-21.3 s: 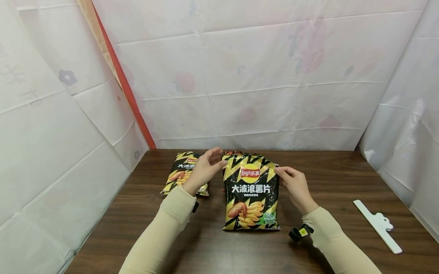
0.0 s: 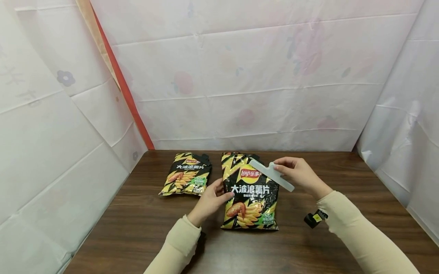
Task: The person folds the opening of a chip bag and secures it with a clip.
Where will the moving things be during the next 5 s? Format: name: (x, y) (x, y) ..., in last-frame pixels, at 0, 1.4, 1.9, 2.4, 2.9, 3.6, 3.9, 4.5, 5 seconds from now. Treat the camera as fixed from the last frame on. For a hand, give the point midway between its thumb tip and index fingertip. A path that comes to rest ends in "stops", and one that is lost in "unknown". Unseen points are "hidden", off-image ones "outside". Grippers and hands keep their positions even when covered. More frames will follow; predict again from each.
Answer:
black and yellow Lay's chip bag: (250, 193) (250, 194) (250, 193) (250, 193) (252, 192) (263, 190) (269, 190) (279, 186) (286, 183)
white plastic bag clip: (272, 174) (271, 173) (272, 173) (272, 173) (274, 173) (284, 171) (289, 170) (299, 167) (306, 164)
left hand: (227, 186) (229, 191) (229, 190) (229, 191) (232, 188) (241, 187) (246, 187) (255, 187) (261, 185)
right hand: (268, 166) (279, 172) (270, 187) (262, 195) (263, 194) (275, 190) (281, 189) (292, 185) (300, 181)

